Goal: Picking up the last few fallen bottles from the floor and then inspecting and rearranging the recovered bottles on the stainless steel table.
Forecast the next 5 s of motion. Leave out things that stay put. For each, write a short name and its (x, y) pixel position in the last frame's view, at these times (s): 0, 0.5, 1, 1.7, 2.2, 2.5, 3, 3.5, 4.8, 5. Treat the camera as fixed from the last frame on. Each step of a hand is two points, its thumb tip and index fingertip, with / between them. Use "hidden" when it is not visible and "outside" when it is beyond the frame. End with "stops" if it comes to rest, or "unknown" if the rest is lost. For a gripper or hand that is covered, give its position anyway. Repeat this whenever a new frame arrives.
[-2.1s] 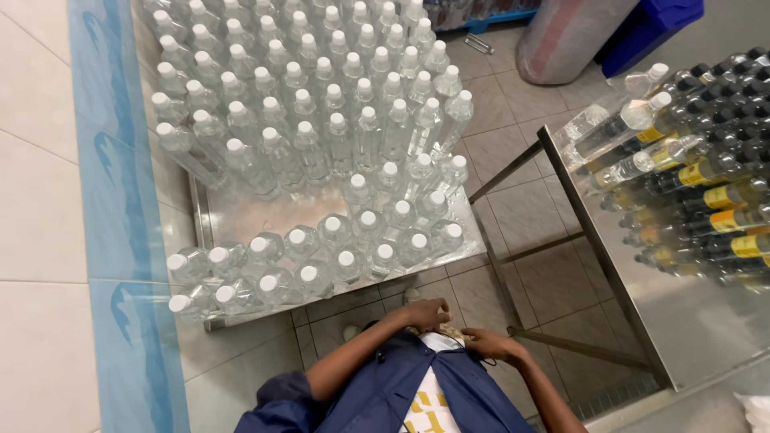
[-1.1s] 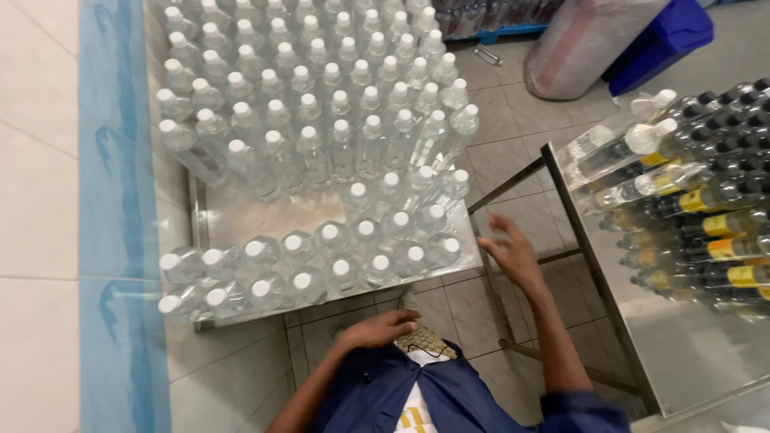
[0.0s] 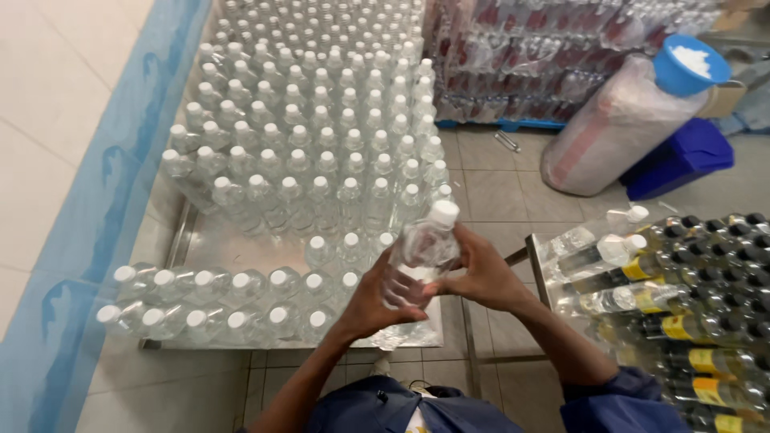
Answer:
clear bottle with white cap: (421, 255) (331, 326) (283, 345) (254, 333) (250, 317) (248, 358) (206, 257) (124, 186) (204, 204) (204, 204)
left hand: (424, 319)/(403, 237) (332, 363)/(343, 295) (260, 394)/(281, 314) (231, 381)/(229, 298) (229, 362)/(219, 281) (224, 395)/(255, 323) (212, 273)/(193, 221) (154, 220)/(52, 170) unknown
right hand: (421, 296)/(421, 225) (361, 279)/(354, 259) (306, 279)/(353, 283) (265, 274)/(304, 280) (260, 240)/(303, 260) (262, 297)/(289, 292) (246, 188)/(283, 211) (107, 141)/(126, 145) (259, 73)/(247, 61) outside

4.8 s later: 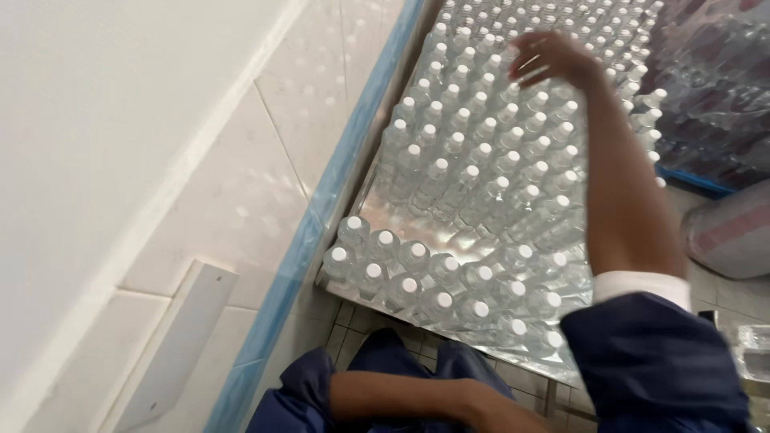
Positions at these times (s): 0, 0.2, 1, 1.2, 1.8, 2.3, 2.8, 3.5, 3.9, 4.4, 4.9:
clear bottle with white cap: (513, 259) (513, 259) (513, 259) (513, 259) (502, 251) (533, 236) (546, 234) (528, 277) (556, 279) (575, 242) (487, 184)
right hand: (521, 63)/(510, 49) (691, 2)/(688, 1) outside (502, 309)/(495, 286) (504, 255)/(504, 242) (537, 235)/(547, 218) (608, 226)/(613, 213) (591, 270)/(603, 256) (623, 294)/(666, 265) (636, 247)/(667, 243) (584, 176)/(589, 200)

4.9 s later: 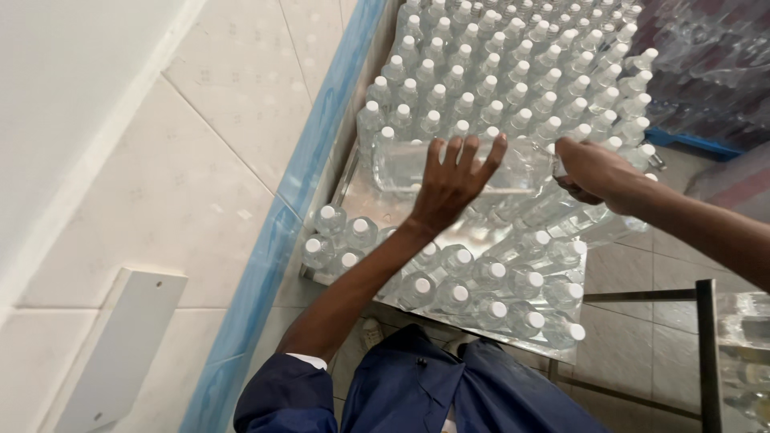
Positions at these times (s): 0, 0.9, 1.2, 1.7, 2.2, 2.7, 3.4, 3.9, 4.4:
clear bottle with white cap: (457, 168) (355, 172) (362, 151) (366, 160) stops
clear bottle with white cap: (565, 254) (565, 254) (565, 254) (565, 254) (565, 254) (565, 254) (561, 261) (641, 255) (563, 259)
left hand: (471, 152)/(498, 134) (371, 179)/(340, 152) (384, 160)/(353, 138) (383, 169)/(356, 148) (377, 171)/(353, 152) (361, 181)/(338, 168) (427, 250)/(420, 223) (585, 317)/(572, 217) (556, 296)/(555, 220)
right hand: (559, 154)/(564, 179) (345, 146)/(351, 140) (354, 135)/(365, 131) (356, 146)/(368, 146) (364, 164)/(364, 135) (593, 233)/(598, 216) (559, 258)/(563, 247) (645, 257)/(651, 234) (642, 263)/(624, 210)

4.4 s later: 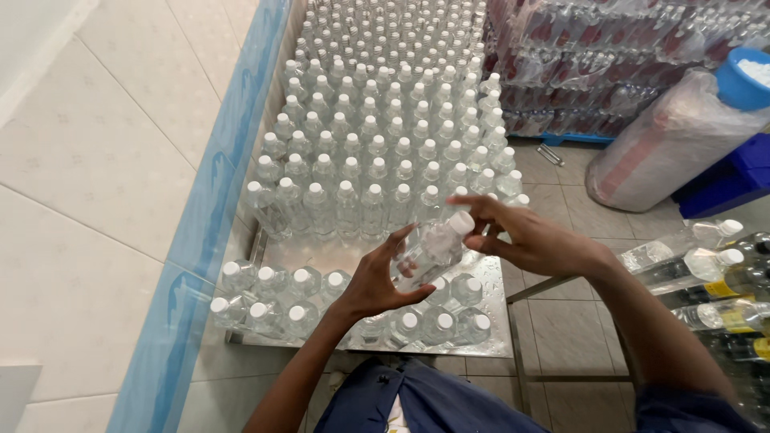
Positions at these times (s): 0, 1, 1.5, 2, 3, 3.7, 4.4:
clear bottle with white cap: (423, 255) (445, 315) (473, 347) (517, 305) (453, 241) (277, 239) (268, 243)
left hand: (432, 290)/(416, 223) (429, 351)/(453, 283) (451, 375)/(500, 321) (517, 340)/(527, 272) (468, 268)/(446, 209) (211, 361)/(174, 345) (230, 333)/(206, 309)
right hand: (470, 240)/(451, 201) (491, 334)/(513, 308) (544, 393)/(560, 340) (586, 272)/(616, 318) (503, 235)/(500, 205) (263, 220)/(274, 210) (255, 243)/(258, 214)

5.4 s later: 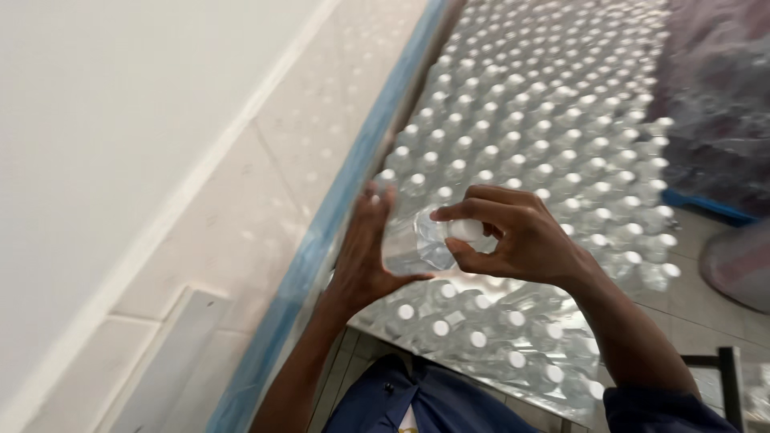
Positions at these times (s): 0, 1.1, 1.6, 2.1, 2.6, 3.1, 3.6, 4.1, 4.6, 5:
clear bottle with white cap: (423, 242) (541, 355) (535, 400) (504, 385) (509, 387) (512, 312) (513, 233) (419, 234) (409, 226) (409, 226)
left hand: (438, 279)/(391, 190) (528, 386)/(548, 312) outside/(560, 368) (493, 423)/(536, 359) (470, 402)/(538, 382) (501, 331)/(541, 272) (506, 261)/(485, 200) (368, 297)/(322, 249) (369, 300)/(336, 257) (385, 292)/(351, 256)
right hand: (449, 241)/(436, 220) (596, 342)/(636, 381) (617, 409)/(610, 388) (578, 361)/(588, 372) (604, 429)/(615, 385) (592, 278)/(593, 295) (556, 224)/(549, 205) (417, 215)/(423, 212) (410, 226)/(415, 199) (471, 311)/(469, 291)

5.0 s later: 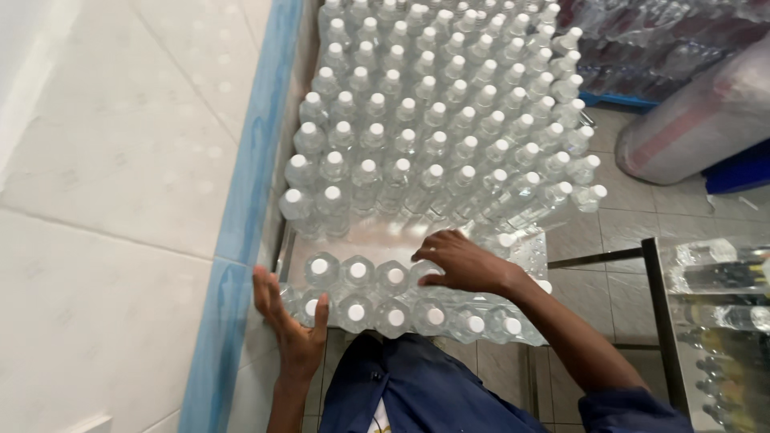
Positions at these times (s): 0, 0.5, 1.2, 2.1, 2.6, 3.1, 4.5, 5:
clear bottle with white cap: (496, 245) (479, 246) (546, 245) (465, 284) (464, 293) (480, 288) (496, 333) (503, 298)
left hand: (323, 299)/(270, 277) (332, 300)/(290, 281) (535, 289)/(515, 199) (488, 282)/(478, 265) (476, 313)/(469, 262) (474, 321)/(466, 251) (496, 381)/(505, 297) (505, 343)/(493, 256)
right hand: (418, 287)/(413, 264) (484, 242)/(488, 230) (570, 239)/(570, 213) (528, 196)/(509, 192) (525, 232)/(507, 218) (522, 234)/(567, 277) (559, 319)/(568, 285) (562, 245)/(571, 259)

